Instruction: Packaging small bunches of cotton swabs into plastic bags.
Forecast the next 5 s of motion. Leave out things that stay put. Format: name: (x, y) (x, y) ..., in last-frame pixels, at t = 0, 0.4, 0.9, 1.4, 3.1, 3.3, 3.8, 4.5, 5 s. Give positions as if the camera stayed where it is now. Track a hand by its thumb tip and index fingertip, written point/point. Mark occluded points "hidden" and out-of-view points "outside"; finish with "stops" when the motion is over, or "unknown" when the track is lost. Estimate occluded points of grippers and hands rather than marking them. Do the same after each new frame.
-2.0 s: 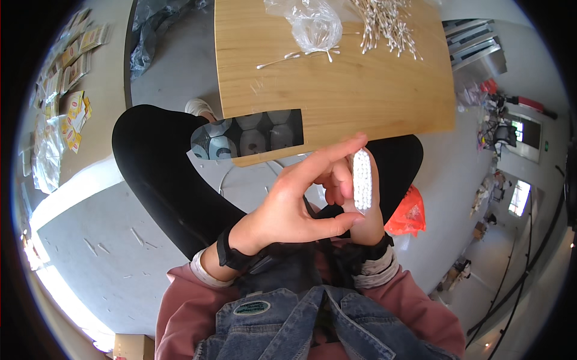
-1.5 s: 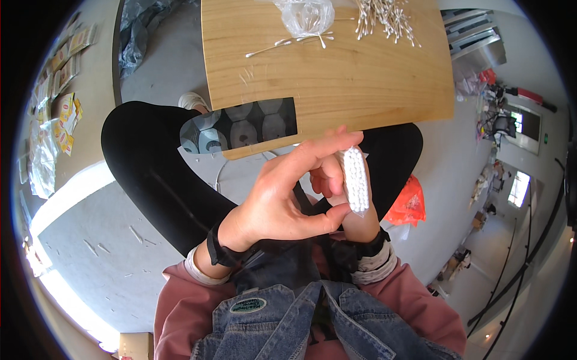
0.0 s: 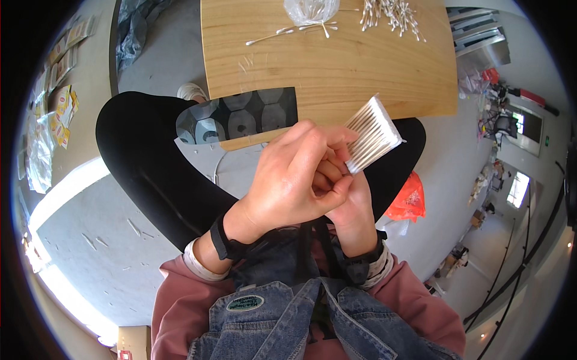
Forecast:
clear packet filled with cotton swabs: (371, 135) (366, 138) (351, 166) (353, 173) (44, 109) stops
small empty clear plastic bag: hidden hidden hidden hidden hidden hidden (57, 147) (35, 177) (246, 243)
left hand: (337, 176)/(355, 133) (337, 174)/(349, 136) (339, 187)/(336, 180) (345, 194)/(339, 183) unknown
right hand: (338, 135)/(332, 149) (337, 138)/(315, 141) (345, 126)/(326, 147) (355, 126)/(337, 145) (401, 154)/(398, 149) (399, 156)/(396, 152) (394, 156)/(391, 152) (391, 156)/(387, 152) (282, 258)/(262, 224)

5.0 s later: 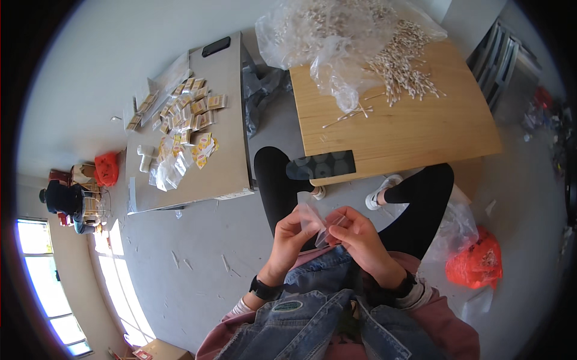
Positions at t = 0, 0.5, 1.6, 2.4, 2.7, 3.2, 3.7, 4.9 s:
small empty clear plastic bag: (315, 222) (335, 216) (338, 226) (328, 239) (329, 243) (327, 232) (286, 184) hidden
left hand: (315, 224)/(315, 221) (345, 241)/(337, 228) (343, 227)/(342, 230) (337, 252)/(340, 215) (341, 256)/(340, 235) (336, 241)/(336, 221) (290, 190)/(280, 180) (286, 184)/(301, 149)
right hand: (333, 231)/(327, 216) (339, 228)/(337, 217) (348, 227)/(344, 225) (341, 249)/(339, 245) (340, 252)/(340, 248) (337, 243)/(332, 234) (345, 224)/(347, 210) (390, 118)/(395, 105)

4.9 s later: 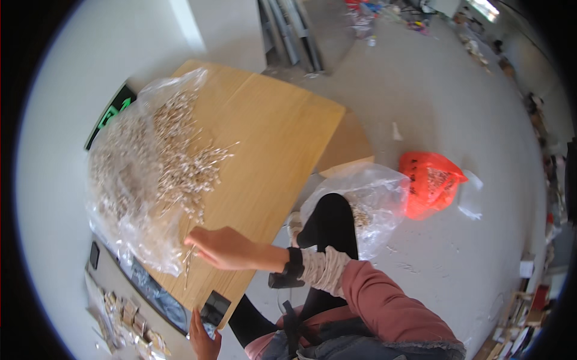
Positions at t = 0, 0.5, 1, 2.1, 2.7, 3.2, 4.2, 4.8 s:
small bunch of cotton swabs: hidden hidden hidden (210, 215) (223, 199) (224, 205) (231, 197) (233, 196)
left hand: (214, 333)/(195, 310) (207, 282)/(200, 254) (169, 168)/(166, 159) (204, 219)/(193, 211) (204, 200)/(199, 194) (206, 217)/(201, 215) (211, 208)/(203, 198) (195, 205)/(193, 203)
right hand: (203, 255)/(194, 244) (218, 227)/(211, 221) (221, 216)/(212, 208) (214, 210)/(212, 211) (221, 198)/(221, 198) (218, 209)/(215, 205) (230, 194)/(227, 195) (224, 201)/(225, 203)

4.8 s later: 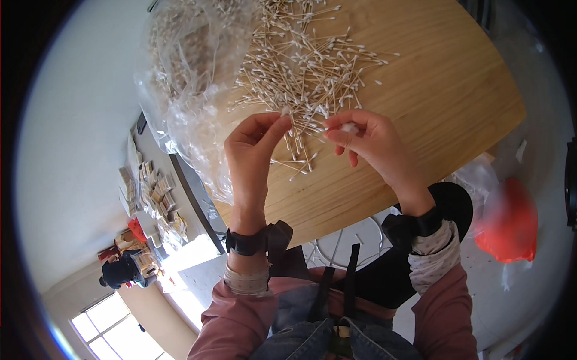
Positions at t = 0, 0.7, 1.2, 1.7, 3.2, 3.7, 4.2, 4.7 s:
small bunch of cotton swabs: (349, 129) (380, 94) (367, 112) (363, 119) (291, 168) (296, 190) stops
left hand: (283, 117)/(279, 111) (333, 104)/(332, 97) (310, 118)/(305, 111) (329, 136)/(327, 125) (252, 185)/(243, 168) (265, 176)/(263, 172) (281, 171)/(276, 169) (271, 183)/(264, 183)
right hand: (332, 131)/(330, 131) (373, 94)/(365, 99) (345, 113)/(339, 103) (336, 122)/(334, 118) (312, 170)/(302, 166) (315, 181)/(311, 182) (317, 179)/(312, 179) (302, 189)/(302, 181)

